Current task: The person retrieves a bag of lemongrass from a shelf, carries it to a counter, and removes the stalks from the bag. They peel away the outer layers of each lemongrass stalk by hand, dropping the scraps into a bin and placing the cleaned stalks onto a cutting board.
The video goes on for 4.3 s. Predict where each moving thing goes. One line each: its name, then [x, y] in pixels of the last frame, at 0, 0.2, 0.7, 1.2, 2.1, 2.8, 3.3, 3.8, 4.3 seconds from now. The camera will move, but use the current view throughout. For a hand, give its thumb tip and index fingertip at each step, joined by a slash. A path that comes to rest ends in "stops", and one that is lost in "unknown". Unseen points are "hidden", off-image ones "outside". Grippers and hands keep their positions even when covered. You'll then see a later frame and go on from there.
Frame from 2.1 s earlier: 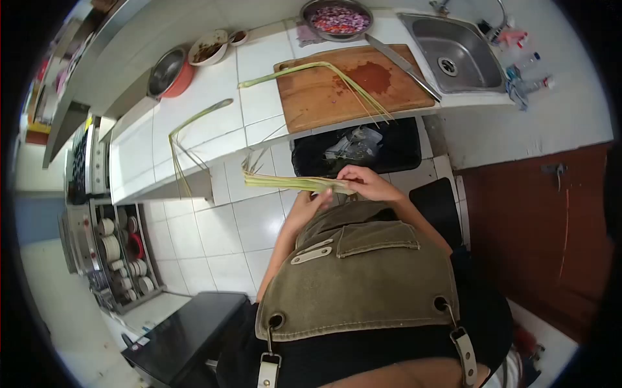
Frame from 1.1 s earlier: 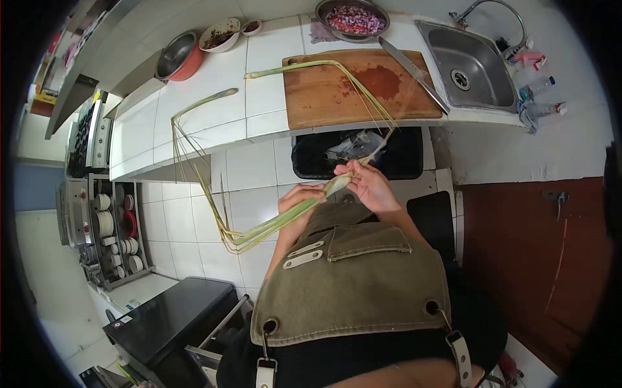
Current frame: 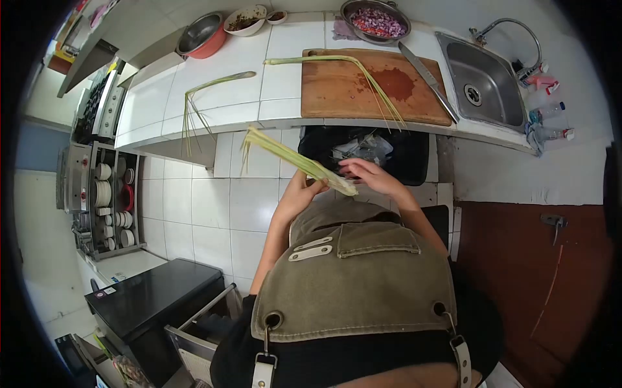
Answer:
thick lemongrass stalk: [303, 164] [317, 163] [379, 132] [381, 134] [401, 162] [422, 154] [427, 153] [425, 148] [435, 194]
long lemongrass outer leaf: hidden hidden [312, 162] [347, 134] [304, 127] [312, 113] [323, 112] [343, 110] [326, 105]
left hand: [326, 179]/[323, 168] [334, 183]/[330, 168] [313, 161]/[321, 160] [341, 165]/[341, 161] [317, 140]/[323, 141] [333, 132]/[340, 135] [338, 132]/[347, 137] [351, 132]/[360, 135] [340, 121]/[345, 121]
right hand: [351, 168]/[344, 166] [340, 176]/[332, 168] [362, 156]/[357, 149] [356, 156]/[359, 145] [382, 159]/[384, 156] [428, 151]/[420, 148] [435, 148]/[424, 148] [430, 148]/[421, 141] [413, 183]/[424, 178]

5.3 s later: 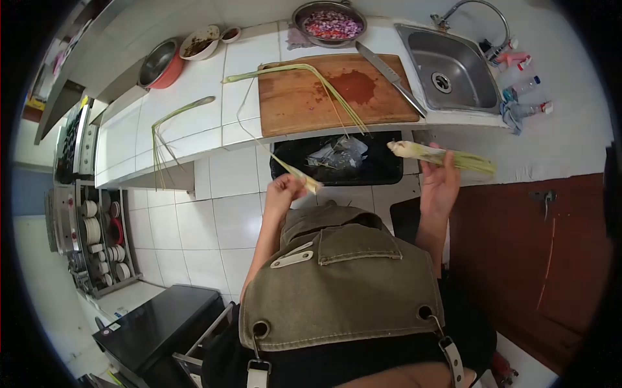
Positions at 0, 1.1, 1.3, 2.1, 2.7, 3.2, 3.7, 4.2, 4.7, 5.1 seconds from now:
thick lemongrass stalk: [442, 157] [439, 164] [431, 168] [418, 165] [412, 160] [364, 145] [323, 103] [250, 95] [238, 99] [235, 104]
long lemongrass outer leaf: [284, 165] [287, 184] [293, 186] [307, 142] [304, 155] [300, 158] [293, 163] [280, 171] stops
lemongrass outer leaf with brown tip: hidden hidden hidden hidden hidden hidden [355, 123] [333, 128] [353, 149] [377, 150]
left hand: [299, 179]/[302, 181] [320, 205]/[324, 207] [332, 189]/[335, 188] [319, 148]/[312, 142] [327, 153]/[334, 153] [335, 163]/[340, 153] [321, 135]/[322, 129] [267, 110]/[267, 107] [247, 105]/[249, 100] [245, 111]/[245, 100]
right hand: [454, 155]/[447, 146] [450, 162]/[438, 154] [442, 165]/[431, 158] [410, 160]/[403, 155] [401, 156]/[393, 151] [349, 156]/[346, 147] [336, 143]/[334, 142] [323, 144]/[322, 150] [338, 152]/[330, 157] [370, 150]/[355, 154]

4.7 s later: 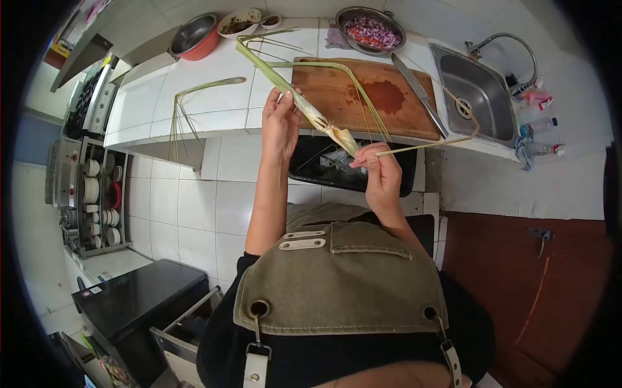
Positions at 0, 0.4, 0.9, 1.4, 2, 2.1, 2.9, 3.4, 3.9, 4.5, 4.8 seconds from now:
thick lemongrass stalk: [280, 83] [280, 87] [275, 95] [284, 105] [304, 108] [306, 108] [312, 111] [310, 105] [298, 104] [271, 100] [291, 94]
lemongrass outer leaf with brown tip: [384, 153] [407, 159] [425, 164] [427, 167] [402, 174] [398, 174] [372, 168] [404, 154] [425, 161] [400, 174] [388, 166]
left hand: [288, 91]/[290, 87] [289, 96]/[289, 85] [293, 107]/[287, 91] [292, 110]/[290, 97] [317, 118]/[312, 109] [320, 118]/[315, 111] [326, 124]/[320, 110] [321, 117]/[318, 108] [313, 115]/[314, 103] [278, 110]/[282, 95] [298, 111]/[304, 93]
right hand: [370, 154]/[361, 158] [401, 157]/[386, 158] [422, 162]/[405, 157] [420, 165]/[411, 158] [391, 173]/[382, 164] [384, 174]/[373, 167] [376, 175]/[362, 169] [389, 158]/[377, 154] [382, 152]/[363, 155] [368, 181]/[362, 188] [363, 161]/[358, 174]

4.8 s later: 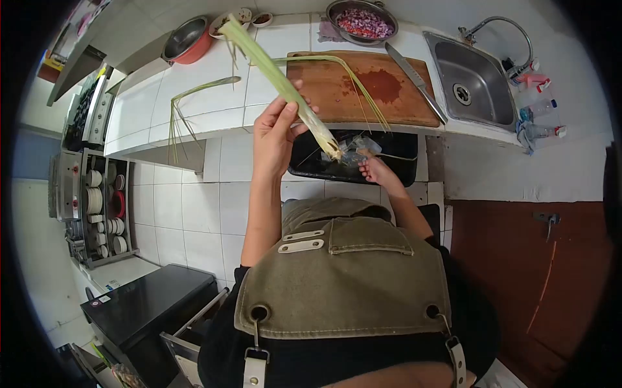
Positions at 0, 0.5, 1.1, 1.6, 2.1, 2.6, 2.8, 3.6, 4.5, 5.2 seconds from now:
thick lemongrass stalk: [284, 86] [366, 110] [406, 119] [468, 133] [473, 141] [464, 143] [465, 146] [469, 155] [461, 154] [471, 156]
green lemongrass outer leaf: hidden [355, 109] [316, 109] [352, 161] [355, 145] hidden hidden hidden hidden hidden
left hand: [292, 102]/[296, 85] [348, 131]/[350, 128] [324, 123]/[328, 126] [327, 178]/[331, 182] [350, 149]/[344, 144] [397, 146]/[395, 131] [396, 152]/[395, 139] [394, 150]/[391, 144] [387, 124]/[384, 121] [365, 101]/[368, 101]
right hand: [364, 152]/[359, 166] [371, 104]/[357, 114] [425, 107]/[411, 113] [484, 129]/[472, 125] [487, 144]/[475, 134] [477, 140]/[469, 135] [476, 143]/[467, 137] [474, 150]/[465, 146] [461, 148]/[453, 143] [483, 156]/[474, 149]

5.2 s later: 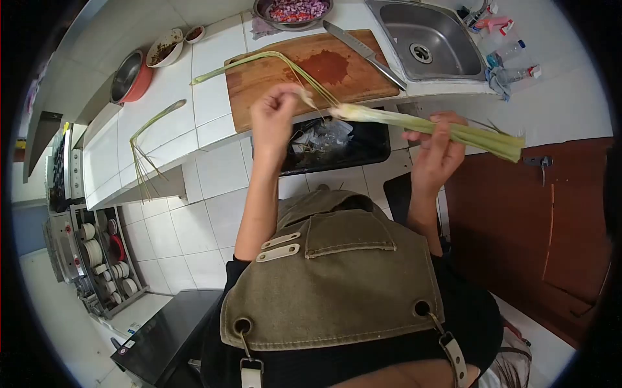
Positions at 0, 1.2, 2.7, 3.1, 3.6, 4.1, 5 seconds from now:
thick lemongrass stalk: [430, 127] [444, 141] [441, 154] [437, 133] [442, 148] [410, 159] [444, 156]
left hand: [297, 94]/[302, 93] [304, 116]/[306, 114] [334, 127]/[334, 123] [345, 147]/[339, 134] [343, 142]/[340, 142] [329, 113]/[325, 117] [279, 104]/[283, 110]
right hand: [444, 124]/[432, 118] [475, 152]/[462, 135] [448, 164]/[437, 149] [442, 137]/[430, 129] [432, 151]/[427, 145] [391, 158]/[387, 157] [452, 166]/[449, 160]

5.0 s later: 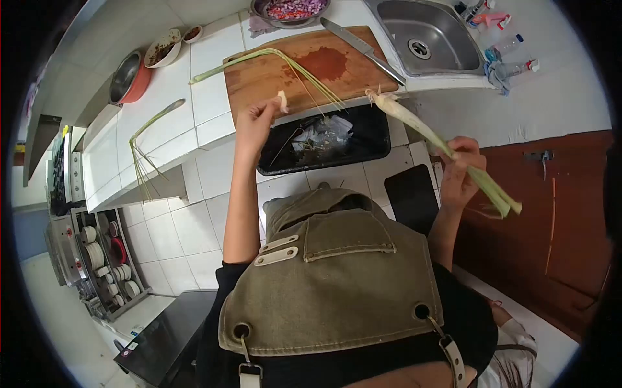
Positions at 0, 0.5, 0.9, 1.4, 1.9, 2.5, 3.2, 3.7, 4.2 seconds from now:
thick lemongrass stalk: [445, 148] [416, 128] [407, 124] [374, 119] [355, 120] [315, 114] [150, 128] [163, 113] [166, 117]
slender bent lemongrass stalk: [248, 55] [248, 55] [248, 55] [248, 55] [248, 55] [248, 55] [248, 55] [244, 58] [246, 72]
left hand: [278, 100]/[282, 106] [302, 143]/[300, 143] [306, 124]/[309, 125] [356, 149]/[362, 136] [357, 134]/[360, 121] [319, 118]/[328, 114] [147, 120]/[153, 116] [180, 115]/[164, 104] [244, 99]/[246, 91]
right hand: [453, 159]/[450, 152] [435, 131]/[427, 127] [430, 127]/[421, 124] [402, 124]/[390, 121] [381, 124]/[370, 122] [346, 153]/[334, 149] [320, 98]/[323, 87] [268, 52]/[270, 37] [274, 78]/[276, 77]

